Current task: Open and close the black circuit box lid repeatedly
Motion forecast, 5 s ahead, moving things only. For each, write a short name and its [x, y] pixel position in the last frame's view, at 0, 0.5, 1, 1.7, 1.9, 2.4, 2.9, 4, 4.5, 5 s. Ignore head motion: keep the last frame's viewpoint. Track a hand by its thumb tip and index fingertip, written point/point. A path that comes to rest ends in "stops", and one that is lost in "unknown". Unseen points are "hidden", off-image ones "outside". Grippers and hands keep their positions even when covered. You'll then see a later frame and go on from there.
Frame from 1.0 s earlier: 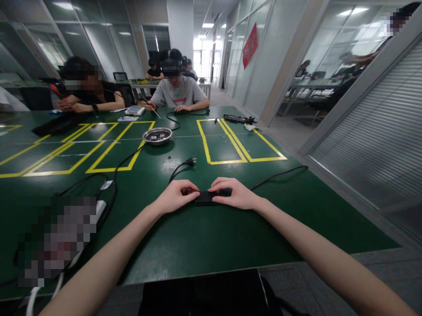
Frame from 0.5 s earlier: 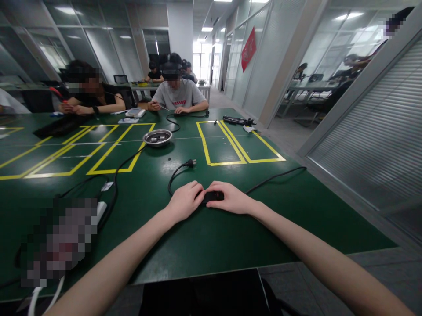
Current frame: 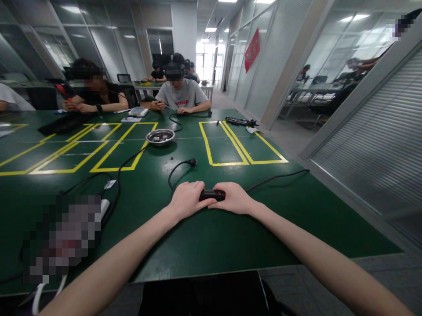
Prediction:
black plastic box lid: [210, 193] [213, 189] [210, 191] [204, 194] [218, 180] [264, 161] [271, 159] [274, 157] [266, 158] [258, 159]
black plastic box base: [210, 197] [213, 193] [210, 196] [204, 200] [218, 184] [262, 165] [269, 162] [272, 165] [264, 166] [256, 166]
circuit board with black power cord: hidden hidden hidden hidden hidden hidden hidden [276, 161] [268, 162] [261, 163]
left hand: [215, 201]/[201, 195] [213, 197]/[206, 193] [209, 198]/[203, 195] [209, 201]/[204, 198] [203, 192]/[207, 178] [202, 194]/[207, 192] [204, 198]/[211, 184] [204, 200]/[211, 188] [204, 199]/[210, 191] [204, 199]/[209, 192]
right hand: [208, 206]/[215, 198] [211, 198]/[214, 194] [213, 201]/[210, 192] [212, 204]/[199, 195] [220, 186]/[212, 172] [262, 164]/[266, 157] [265, 161]/[273, 159] [273, 160]/[278, 159] unknown

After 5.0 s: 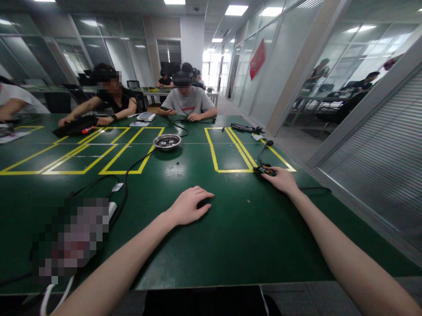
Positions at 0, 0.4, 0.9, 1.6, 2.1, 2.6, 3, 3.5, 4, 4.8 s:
black plastic box lid: [265, 167] [247, 174] [209, 190] stops
black plastic box base: [262, 174] [212, 213] [212, 222] [216, 215] stops
circuit board with black power cord: [267, 171] [211, 210] [210, 204] [208, 204] [208, 203] [207, 201] [209, 212] stops
left hand: [210, 206]/[215, 199] [214, 221]/[209, 207] [212, 220]/[216, 195] [210, 213]/[212, 197] [211, 216]/[211, 197] [199, 189]/[192, 196] [200, 197]/[188, 208] [200, 196]/[190, 208] stops
right hand: [261, 174]/[264, 171] [211, 219]/[207, 211] [210, 210]/[210, 199] [218, 204]/[221, 205] [216, 203]/[221, 204] [217, 199]/[218, 199] [219, 204]/[223, 210] [218, 205]/[223, 211] [219, 203]/[226, 212] [216, 200]/[219, 204]

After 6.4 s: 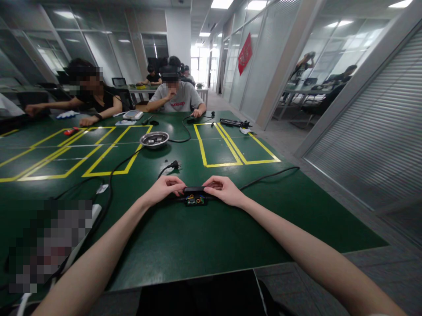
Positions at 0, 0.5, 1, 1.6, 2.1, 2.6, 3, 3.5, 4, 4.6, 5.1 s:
black plastic box lid: [194, 190] [198, 197] [197, 199] [197, 196] [199, 198] [199, 196] [198, 194] [198, 191] [201, 195] [211, 177] [254, 153]
black plastic box base: [196, 203] [197, 203] [197, 204] [197, 201] [199, 202] [199, 200] [198, 198] [198, 195] [201, 201] [210, 182] [253, 157]
left hand: [188, 187]/[185, 189] [192, 196]/[191, 194] [197, 197]/[189, 199] [201, 200]/[189, 199] [202, 209]/[187, 200] [203, 208]/[191, 199] [202, 204]/[194, 195] [198, 199]/[189, 196] [197, 195]/[191, 197] [191, 186]/[191, 177] [191, 191]/[186, 195]
right hand: [203, 191]/[203, 189] [205, 205]/[202, 199] [203, 211]/[203, 203] [201, 208]/[199, 197] [201, 210]/[203, 198] [203, 204]/[202, 198] [202, 202]/[200, 195] [202, 198]/[199, 190] [204, 193]/[197, 191] [210, 184]/[206, 170] [250, 157]/[255, 152]

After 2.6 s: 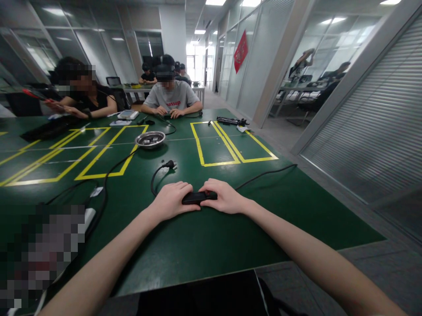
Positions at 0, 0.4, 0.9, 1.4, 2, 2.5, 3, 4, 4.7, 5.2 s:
black plastic box lid: [197, 197] [196, 194] [195, 191] [199, 195] [209, 177] [252, 151] [270, 153] [260, 152] [261, 155] hidden
black plastic box base: [197, 201] [196, 199] [195, 196] [198, 201] [208, 181] [251, 155] [268, 157] [259, 163] [259, 162] [241, 183]
circuit board with black power cord: hidden hidden hidden hidden hidden hidden hidden [259, 160] [261, 158] [241, 175]
left hand: [201, 208]/[189, 199] [200, 204]/[192, 195] [195, 200]/[186, 197] [194, 195]/[188, 198] [188, 187]/[188, 177] [188, 192]/[184, 195] [189, 195]/[184, 195] stops
right hand: [201, 204]/[200, 198] [200, 202]/[198, 195] [200, 198]/[196, 190] [202, 194]/[195, 191] [207, 184]/[203, 170] [247, 155]/[253, 150] [263, 157]/[272, 153] [264, 157]/[266, 156] [253, 160]/[260, 158] unknown

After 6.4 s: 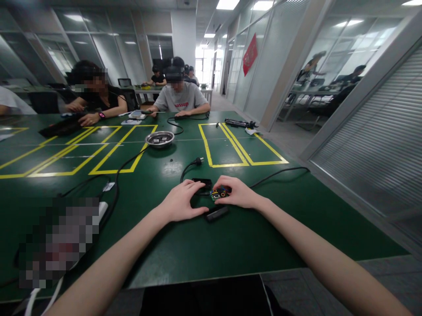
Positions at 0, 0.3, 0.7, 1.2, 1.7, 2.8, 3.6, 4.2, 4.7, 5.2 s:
black plastic box base: [217, 213] [219, 221] [209, 214] [208, 208] stops
circuit board with black power cord: [220, 193] [218, 195] [206, 199] [205, 196] [204, 195] [203, 193] [203, 203] stops
left hand: [207, 211]/[207, 187] [213, 217]/[211, 190] [202, 208]/[206, 193] [200, 202]/[196, 199] [199, 199]/[196, 196] [194, 189]/[190, 195] [192, 186]/[178, 198] [192, 191]/[180, 203] [193, 195]/[186, 203] [196, 193]/[190, 201]
right hand: [215, 203]/[214, 194] [218, 202]/[212, 194] [209, 204]/[208, 197] [211, 206]/[210, 196] [210, 202]/[211, 196] [219, 186]/[225, 194] [219, 192]/[229, 200] [218, 192]/[230, 199] [217, 196]/[227, 203] [212, 195]/[215, 200]

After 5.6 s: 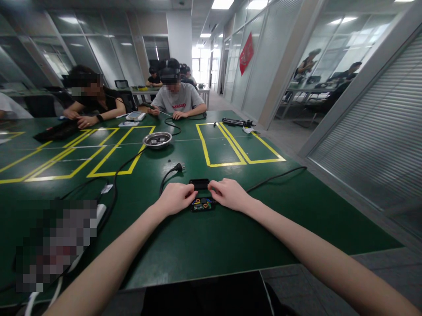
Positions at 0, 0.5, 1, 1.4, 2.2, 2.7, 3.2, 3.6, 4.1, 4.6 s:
black plastic box lid: [199, 184] [201, 185] [201, 187] [200, 189] [204, 197] [204, 199] [203, 201] [203, 200] [204, 195] [204, 194]
left hand: [195, 193]/[189, 200] [193, 188]/[196, 181] [194, 194]/[193, 186] [193, 196]/[194, 191] [195, 194]/[195, 194] [198, 197]/[195, 198] [201, 196]/[195, 201] [202, 210]/[202, 199] [202, 202]/[202, 194] [202, 200]/[201, 194]
right hand: [210, 192]/[209, 192] [211, 187]/[206, 178] [210, 190]/[206, 183] [209, 188]/[208, 187] [213, 204]/[205, 195] [213, 207]/[204, 197] [208, 206]/[205, 201] [208, 207]/[206, 200] [204, 201]/[202, 193] [204, 201]/[202, 193]

